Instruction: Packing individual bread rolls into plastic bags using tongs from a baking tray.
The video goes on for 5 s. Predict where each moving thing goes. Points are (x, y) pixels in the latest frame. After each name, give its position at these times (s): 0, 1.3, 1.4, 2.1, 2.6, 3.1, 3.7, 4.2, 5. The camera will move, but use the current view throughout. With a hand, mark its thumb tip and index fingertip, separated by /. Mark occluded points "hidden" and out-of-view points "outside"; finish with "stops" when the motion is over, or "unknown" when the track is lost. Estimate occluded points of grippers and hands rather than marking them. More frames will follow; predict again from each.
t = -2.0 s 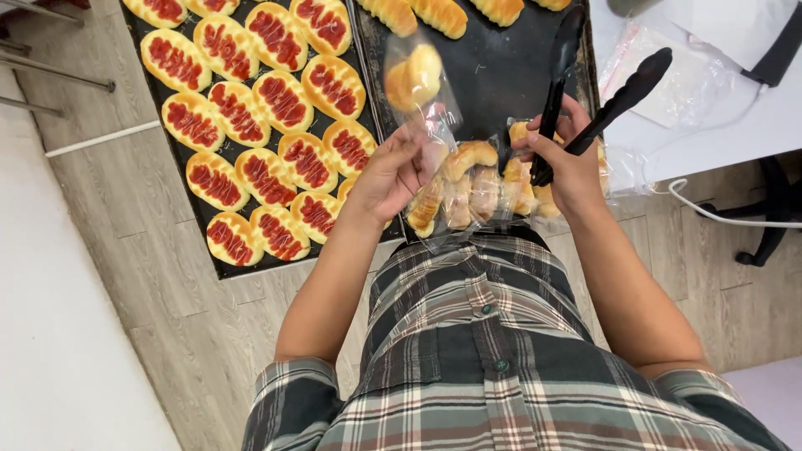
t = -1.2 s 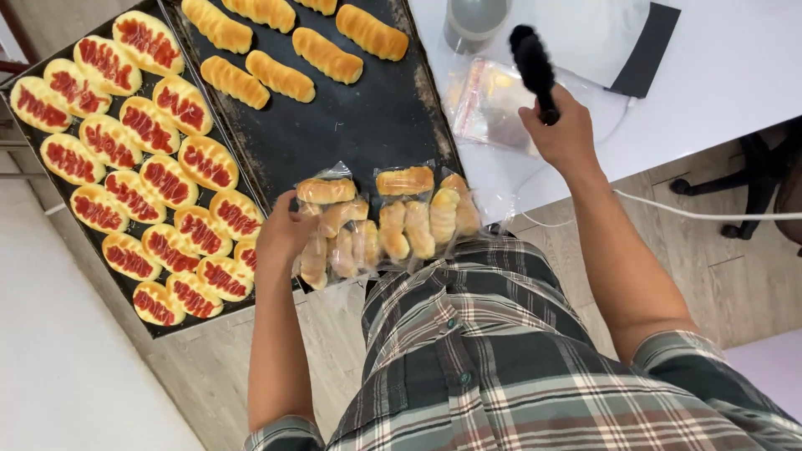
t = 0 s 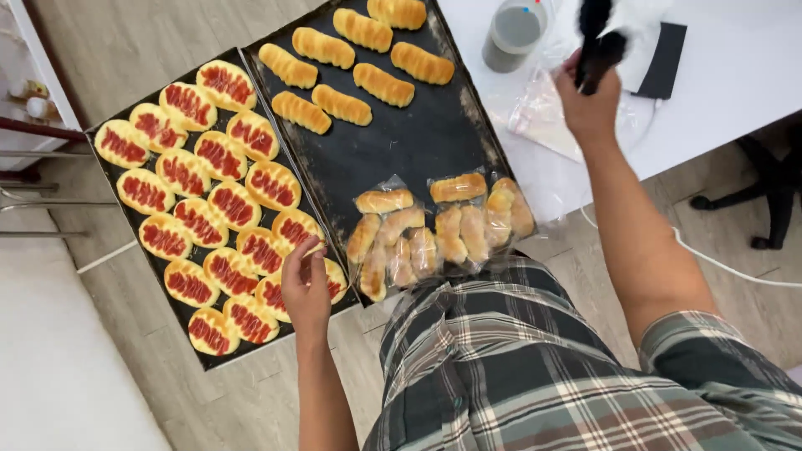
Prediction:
black tongs: (597, 45) (507, 132) (594, 71) (579, 102) (496, 160) (472, 182) (506, 244) (643, 313) (534, 244)
clear plastic bag: hidden (420, 234) (435, 231) (462, 194) (423, 244) (400, 267) (357, 216) (476, 213) (439, 195)
left hand: (316, 252)/(317, 239) (427, 225)/(420, 220) (438, 213)/(427, 198) (466, 184)/(442, 170) (415, 248)/(411, 220) (395, 281)/(407, 259) (375, 234)/(372, 214) (490, 226)/(497, 216) (465, 227)/(459, 197)
right hand: (559, 70)/(567, 68) (515, 149)/(515, 135) (544, 110)/(559, 97) (571, 137)/(569, 111) (461, 208)/(467, 185) (429, 224)/(440, 214) (475, 280)/(469, 256) (715, 400)/(603, 296) (541, 271)/(527, 246)

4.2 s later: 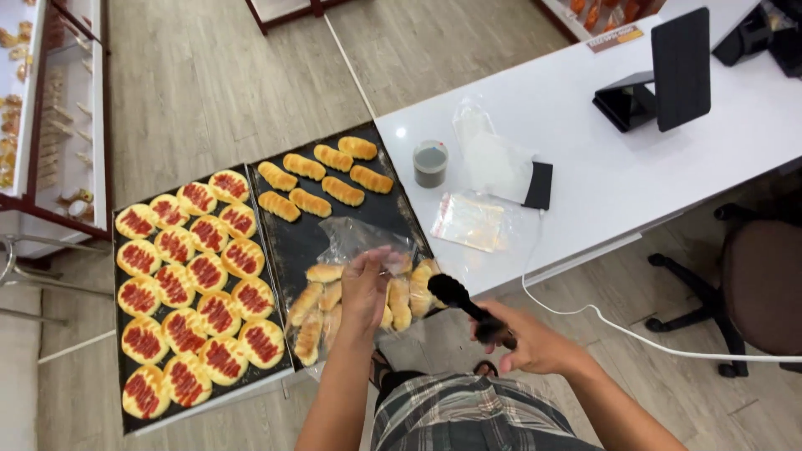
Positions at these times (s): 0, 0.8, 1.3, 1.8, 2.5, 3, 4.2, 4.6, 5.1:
black tongs: (471, 311) (400, 263) (341, 269) (301, 262) (351, 264) (377, 210) (337, 250) (352, 271) (409, 237)
golden ridged bread roll: (342, 192) (342, 192) (342, 192) (342, 192) (342, 192) (342, 192) (330, 232) (330, 246) (400, 210)
clear plastic bag: (367, 246) (330, 218) (283, 218) (298, 243) (334, 270) (238, 339) (305, 228) (309, 239) (385, 204)
left hand: (375, 253)/(386, 253) (344, 238)/(346, 224) (293, 238)/(296, 227) (203, 268)/(234, 224) (313, 284)/(302, 263) (212, 354)/(210, 336) (258, 238)/(264, 215) (286, 223)/(291, 206) (360, 237)/(351, 223)
right hand: (505, 362)/(460, 313) (403, 281)/(399, 267) (343, 282)/(344, 271) (307, 280)/(311, 270) (364, 277)/(356, 258) (368, 201)/(388, 220) (338, 266)/(338, 253) (352, 283)/(358, 267) (415, 256)/(412, 242)

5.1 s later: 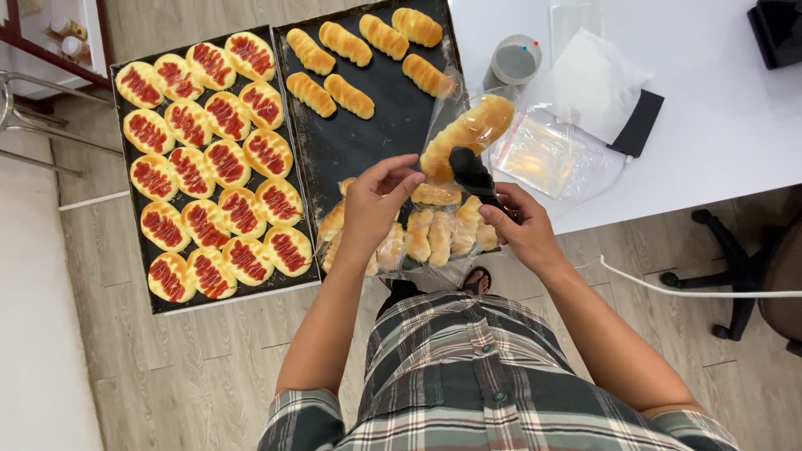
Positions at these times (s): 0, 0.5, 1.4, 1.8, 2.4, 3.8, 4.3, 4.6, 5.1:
black tongs: (481, 182) (436, 169) (341, 207) (332, 195) (411, 150) (333, 126) (342, 141) (352, 142) (341, 133)
golden ridged bread roll: (466, 137) (428, 129) (323, 181) (327, 169) (345, 173) (319, 165) (329, 172) (331, 171) (323, 168)
clear plastic bag: (464, 138) (427, 134) (333, 176) (343, 172) (351, 176) (325, 161) (334, 163) (336, 162) (326, 159)
left hand: (428, 180)/(417, 157) (376, 168)/(376, 170) (287, 153)/(297, 147) (312, 165)/(314, 152) (316, 166)/(324, 159) (297, 167)/(289, 145) (293, 154)/(307, 155) (288, 160)/(306, 159) (286, 168)/(289, 144)
right hand: (484, 207)/(483, 188) (439, 198)/(437, 182) (343, 217)/(352, 209) (331, 209)/(340, 211) (375, 193)/(394, 162) (321, 157)/(327, 148) (302, 178)/(323, 149) (312, 176)/(330, 149) (311, 167)/(316, 139)

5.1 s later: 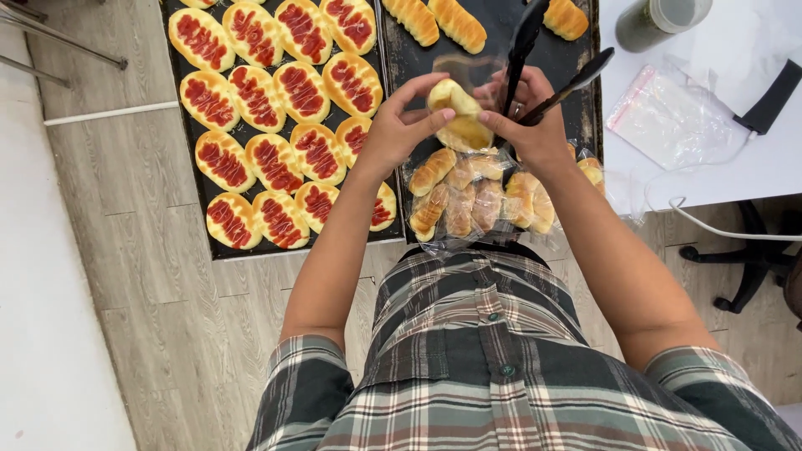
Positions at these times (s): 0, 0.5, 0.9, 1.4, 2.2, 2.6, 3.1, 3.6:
black tongs: (536, 75) (609, 99) (712, 117) outside outside (681, 225) (538, 289) (707, 316)
golden ridged bread roll: (459, 114) (440, 95) (425, 132) stops
clear plastic bag: (462, 103) (458, 91) (424, 132) stops
clear plastic bag: hidden hidden hidden (740, 104) (735, 118) (624, 243) (519, 292) (668, 313)
left hand: (450, 113)/(449, 80) (449, 111)/(448, 98) (445, 165)/(448, 152) (652, 136)/(658, 115) (714, 123)/(709, 122) (622, 260)/(628, 225) (512, 289)/(504, 247) (638, 295)/(630, 294)
right hand: (480, 114)/(495, 79) (553, 115)/(574, 88) (647, 132)/(671, 109) (774, 154)/(782, 137) (801, 169)/outside (630, 237)/(646, 218) (535, 298)/(531, 271) (747, 383)/(693, 298)

